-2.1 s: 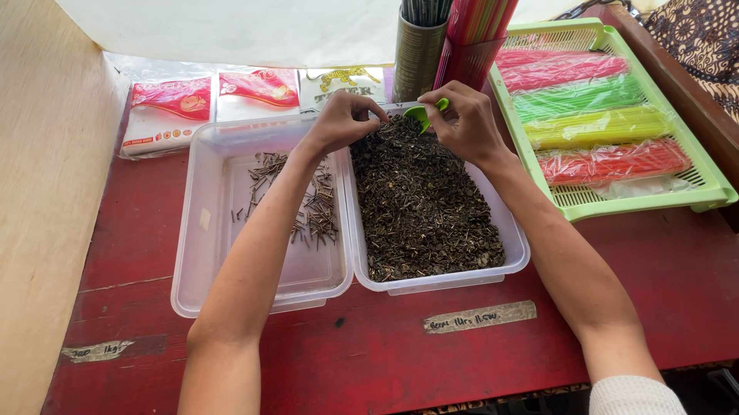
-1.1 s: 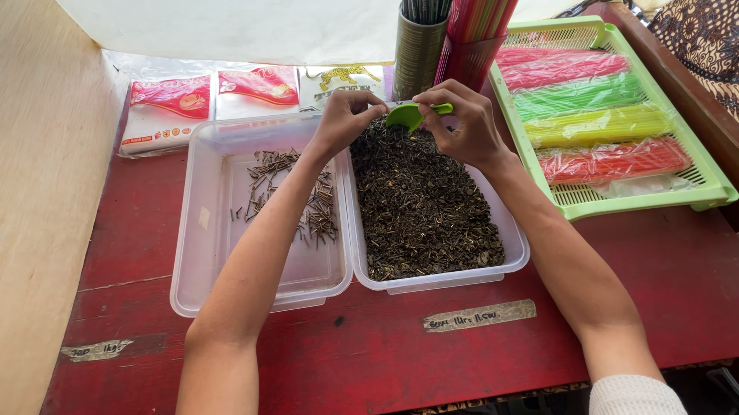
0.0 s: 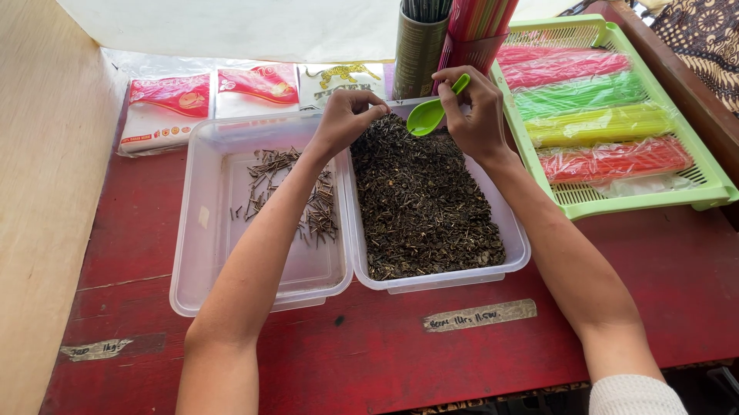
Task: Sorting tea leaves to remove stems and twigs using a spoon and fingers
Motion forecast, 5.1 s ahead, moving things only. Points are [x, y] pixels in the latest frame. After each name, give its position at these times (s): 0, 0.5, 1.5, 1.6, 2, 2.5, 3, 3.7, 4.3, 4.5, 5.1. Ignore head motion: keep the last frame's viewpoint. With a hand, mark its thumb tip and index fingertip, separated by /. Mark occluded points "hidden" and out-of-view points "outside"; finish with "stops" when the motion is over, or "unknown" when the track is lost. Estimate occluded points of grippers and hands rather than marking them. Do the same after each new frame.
green plastic spoon: [433, 111] [438, 111] [440, 98] [441, 98] [440, 100] [439, 100] [438, 100] [440, 99] [444, 96] [443, 97] [430, 99]
left hand: [389, 108]/[389, 114] [387, 113]/[390, 118] [401, 124]/[406, 114] [402, 123]/[405, 116] [402, 123]/[402, 119] [401, 124]/[403, 115] [401, 121]/[401, 121] [393, 110]/[387, 109] [394, 115]/[386, 114] [395, 115]/[385, 114] [381, 107]/[376, 108]
right hand: [443, 84]/[436, 82] [446, 85]/[439, 83] [452, 74]/[448, 73] [452, 75]/[447, 74] [450, 76]/[445, 75] [449, 76]/[444, 75] [449, 76]/[442, 77] [452, 76]/[446, 75] [457, 73]/[451, 73] [455, 72]/[449, 74] [441, 84]/[434, 78]

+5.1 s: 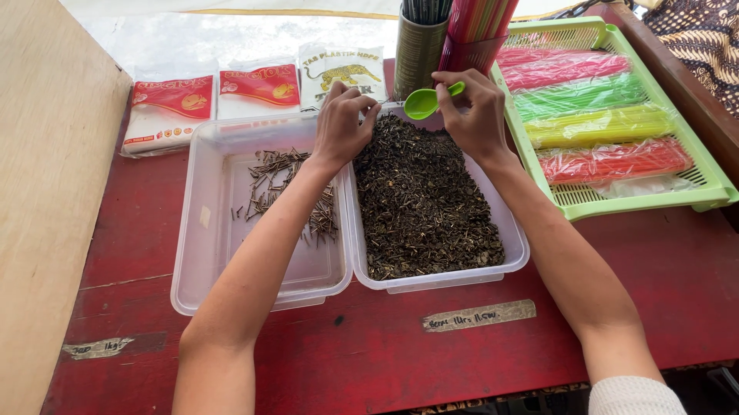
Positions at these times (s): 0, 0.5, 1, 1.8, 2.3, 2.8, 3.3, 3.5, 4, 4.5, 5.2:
green plastic spoon: [430, 99] [420, 112] [422, 107] [425, 109] [448, 120] [446, 148] [439, 148] [440, 150] [436, 124] [421, 118] [431, 108]
left hand: [380, 108]/[375, 108] [388, 119]/[388, 120] [382, 108]/[380, 111] stops
right hand: [440, 85]/[434, 79] [429, 100]/[418, 93] [426, 96]/[423, 89] [434, 100]/[424, 88] [462, 86]/[449, 70] [440, 110]/[420, 105] [434, 112]/[413, 109] [434, 114]/[413, 114] [444, 90]/[430, 86] [426, 101]/[417, 94] [441, 85]/[433, 79]

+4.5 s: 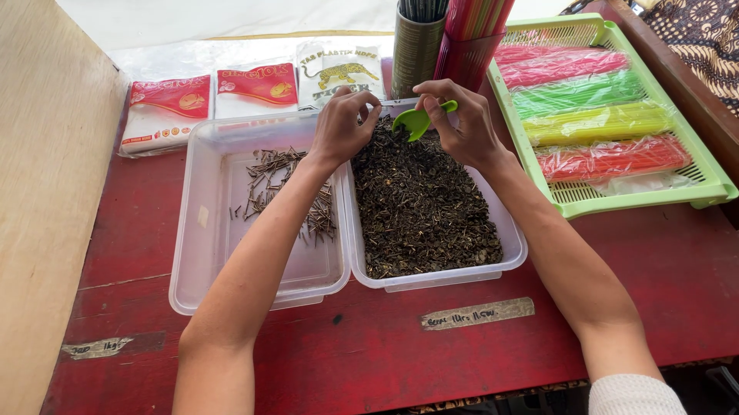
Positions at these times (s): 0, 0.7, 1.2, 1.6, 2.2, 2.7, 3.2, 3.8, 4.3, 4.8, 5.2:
green plastic spoon: [419, 118] [430, 108] [440, 118] [435, 120] [429, 115] [428, 115] [438, 109] [426, 109] [403, 108] stops
thin brown tea stem: hidden hidden hidden hidden hidden hidden [387, 98] [372, 83] [373, 85] [376, 88] [367, 77]
left hand: [378, 112]/[378, 111] [378, 112]/[378, 111] [380, 113]/[379, 113] [380, 112]/[379, 112] [379, 113]/[379, 112] [381, 111]/[379, 110] [383, 107]/[377, 108] [371, 97]/[364, 99] [371, 97]/[367, 105] [371, 95]/[372, 100] [361, 88]/[361, 95]
right hand: [425, 100]/[416, 94] [439, 84]/[431, 79] [458, 81]/[448, 72] [447, 84]/[438, 78] [436, 85]/[430, 81] [438, 86]/[431, 81] [450, 78]/[442, 73] [436, 85]/[431, 84] [408, 103]/[407, 97] [406, 98]/[401, 102] [410, 108]/[403, 102]

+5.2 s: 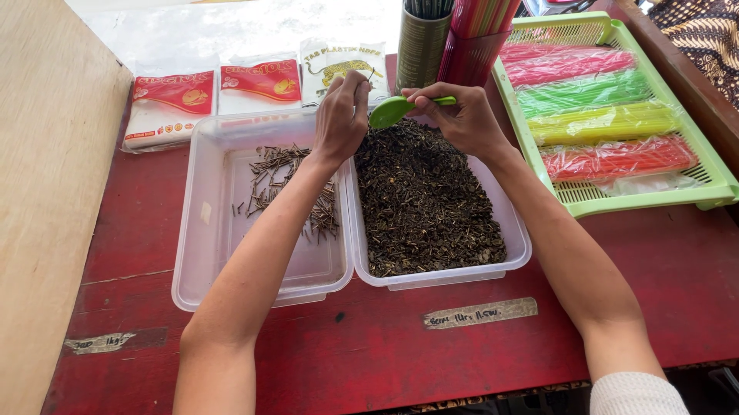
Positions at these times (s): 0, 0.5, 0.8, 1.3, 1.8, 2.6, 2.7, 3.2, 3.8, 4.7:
green plastic spoon: [404, 107] [407, 111] [407, 113] [402, 118] [407, 115] [429, 90] [429, 89] [433, 90] [435, 96] [435, 99]
left hand: [366, 86]/[365, 92] [366, 87]/[367, 92] [369, 89]/[368, 92] [372, 92]/[370, 97] [375, 95]/[374, 96] [383, 102]/[385, 93] [384, 102]/[387, 92] [389, 106]/[393, 96] [393, 113]/[396, 105] [393, 116]/[393, 114]
right hand: [415, 106]/[408, 100] [414, 104]/[409, 95] [414, 105]/[407, 99] [406, 119]/[399, 104] [411, 110]/[412, 105] [437, 77]/[439, 79] [437, 78]/[439, 77] [438, 76]/[439, 78] [441, 75]/[444, 77] [441, 76]/[444, 82]

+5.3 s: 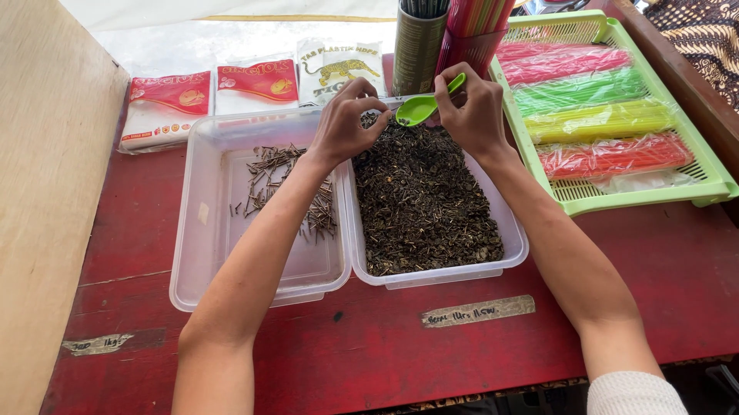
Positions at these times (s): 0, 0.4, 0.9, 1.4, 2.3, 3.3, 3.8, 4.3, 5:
green plastic spoon: [427, 104] [423, 110] [420, 113] [420, 114] [417, 117] [410, 119] [407, 118] [404, 110] [410, 101]
left hand: [391, 114]/[385, 113] [397, 125]/[395, 122] [393, 123]/[385, 122] [399, 130]/[400, 125] [402, 138]/[400, 130] [393, 117]/[389, 110] [307, 163]/[307, 157] [324, 129]/[324, 126] [374, 110]/[378, 105]
right hand: [435, 80]/[437, 85] [429, 86]/[426, 84] [424, 91]/[422, 88] [423, 91]/[421, 90] [420, 97]/[418, 96] [413, 107]/[416, 111] [415, 103]/[416, 110] [410, 101]/[412, 105] [414, 106]/[414, 103]

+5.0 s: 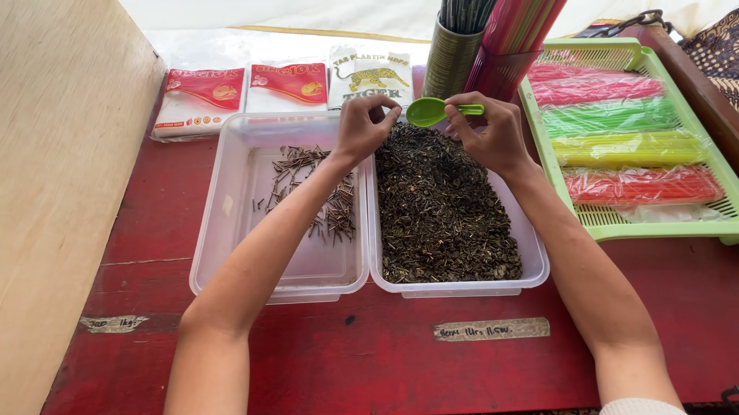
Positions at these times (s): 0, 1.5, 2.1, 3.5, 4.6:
green plastic spoon: [440, 111] [445, 124] [432, 178] [414, 191] [416, 160]
right hand: [443, 116]/[444, 113] [441, 113]/[449, 129] [423, 174]/[434, 183] [410, 179]/[413, 193] [417, 153]/[416, 159]

